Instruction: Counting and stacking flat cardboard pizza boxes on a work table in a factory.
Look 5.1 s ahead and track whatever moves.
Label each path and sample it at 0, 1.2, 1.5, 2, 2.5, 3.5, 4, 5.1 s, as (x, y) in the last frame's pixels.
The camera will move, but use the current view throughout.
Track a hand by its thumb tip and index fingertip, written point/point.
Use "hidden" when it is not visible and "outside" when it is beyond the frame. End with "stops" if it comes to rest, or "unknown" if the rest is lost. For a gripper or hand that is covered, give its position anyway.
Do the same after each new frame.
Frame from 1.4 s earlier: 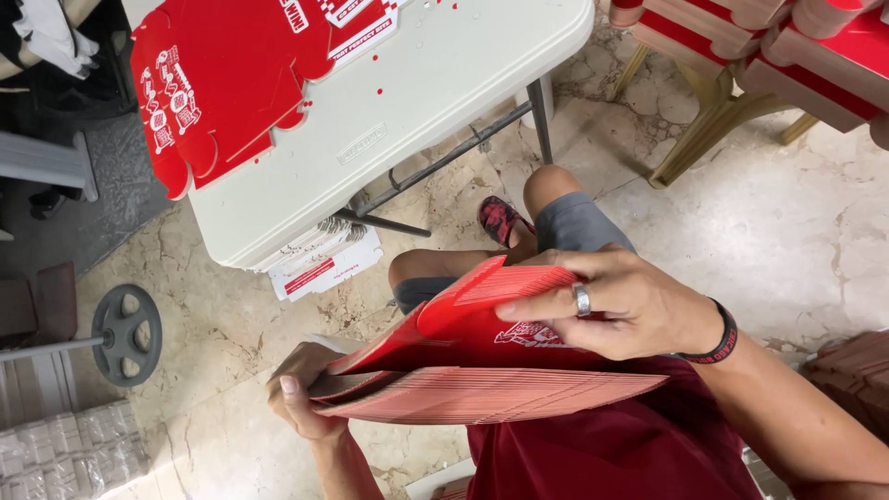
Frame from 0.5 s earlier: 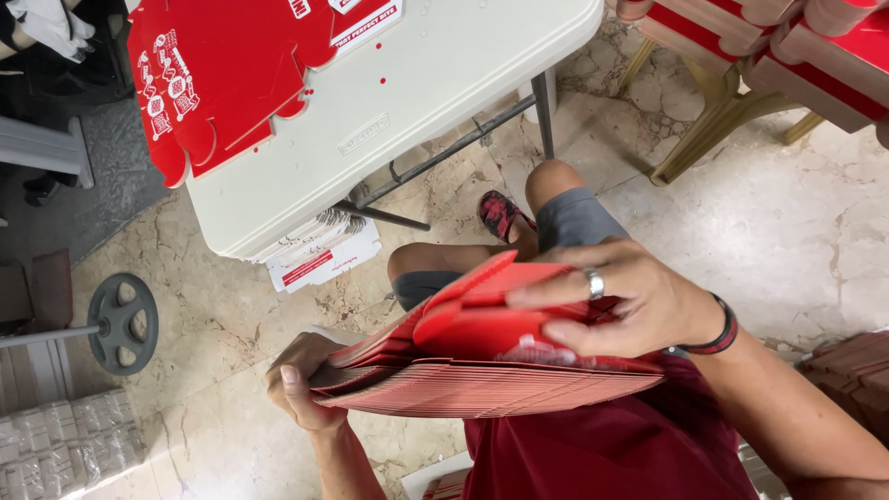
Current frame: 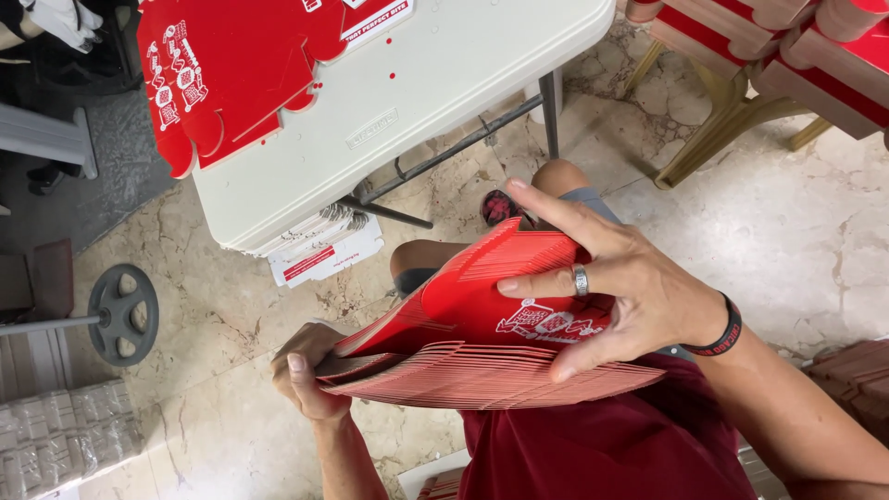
thick stack of flat red pizza boxes: (479, 331) (475, 327) (473, 330) (470, 329) (463, 329) stops
left hand: (295, 354)/(354, 360) (296, 351)/(353, 361) (296, 351)/(347, 365) (298, 349)/(343, 367) (300, 349)/(347, 365) (302, 344)/(348, 363) (306, 344)/(347, 363) (310, 338)/(345, 363)
right hand: (549, 377)/(506, 288) (528, 344)/(500, 292) (527, 306)/(478, 296) (522, 367)/(485, 299) (516, 365)/(469, 310) (496, 373)/(459, 311) (494, 322)/(453, 308) (484, 379)/(446, 312)

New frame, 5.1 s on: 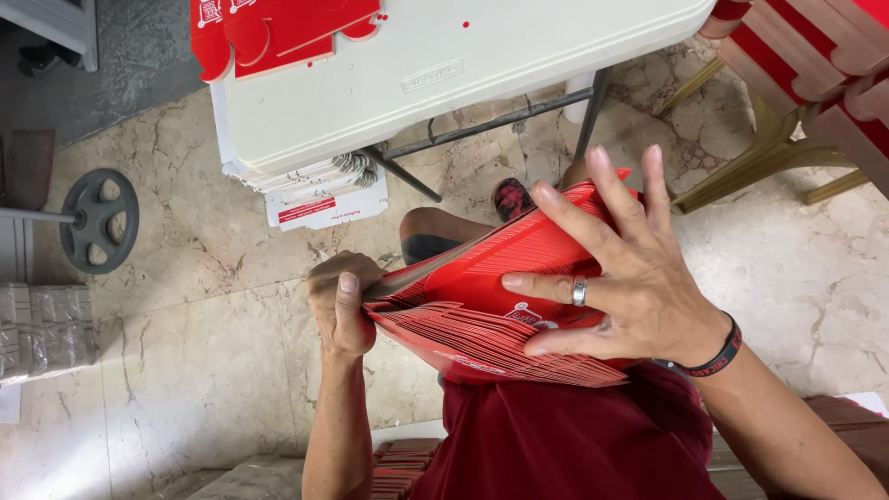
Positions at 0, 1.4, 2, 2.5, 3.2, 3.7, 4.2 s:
thick stack of flat red pizza boxes: (500, 299) (506, 302) (499, 297) (509, 305) (478, 288) (481, 267) (512, 259)
left hand: (348, 273)/(368, 308) (361, 271)/(393, 292) (368, 268)/(396, 289) (384, 254)/(412, 273) (549, 176)/(513, 154) unknown
right hand: (518, 351)/(501, 275) (509, 308)/(494, 296) (510, 334)/(496, 287) (531, 329)/(524, 266) (582, 229)/(621, 167) (698, 171)/(702, 175) (622, 198)/(645, 178)

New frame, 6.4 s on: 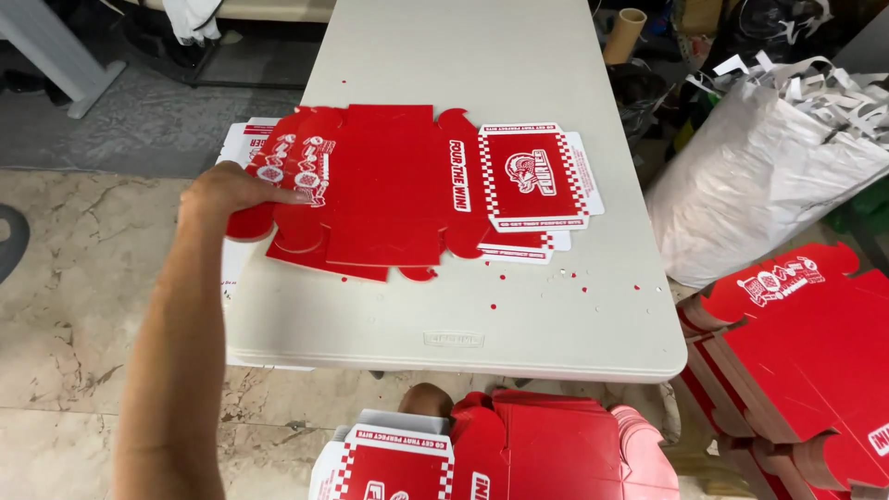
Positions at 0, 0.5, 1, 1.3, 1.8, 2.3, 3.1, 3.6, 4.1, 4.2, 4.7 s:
thick stack of flat red pizza boxes: hidden hidden (499, 460) outside outside (577, 292) (529, 255) (506, 229) (557, 276) (547, 259) (532, 248)
thin pile of flat red pizza boxes: (403, 187) (457, 156) (447, 131) stops
left hand: (311, 206)/(247, 186) (362, 168)/(331, 154) (317, 227)/(285, 274) (237, 484)/(252, 477) outside (206, 308)/(206, 278) (275, 274)/(226, 214) (280, 285)/(243, 244) (314, 300)/(272, 244) (315, 295)/(276, 237) (310, 291)/(289, 248)

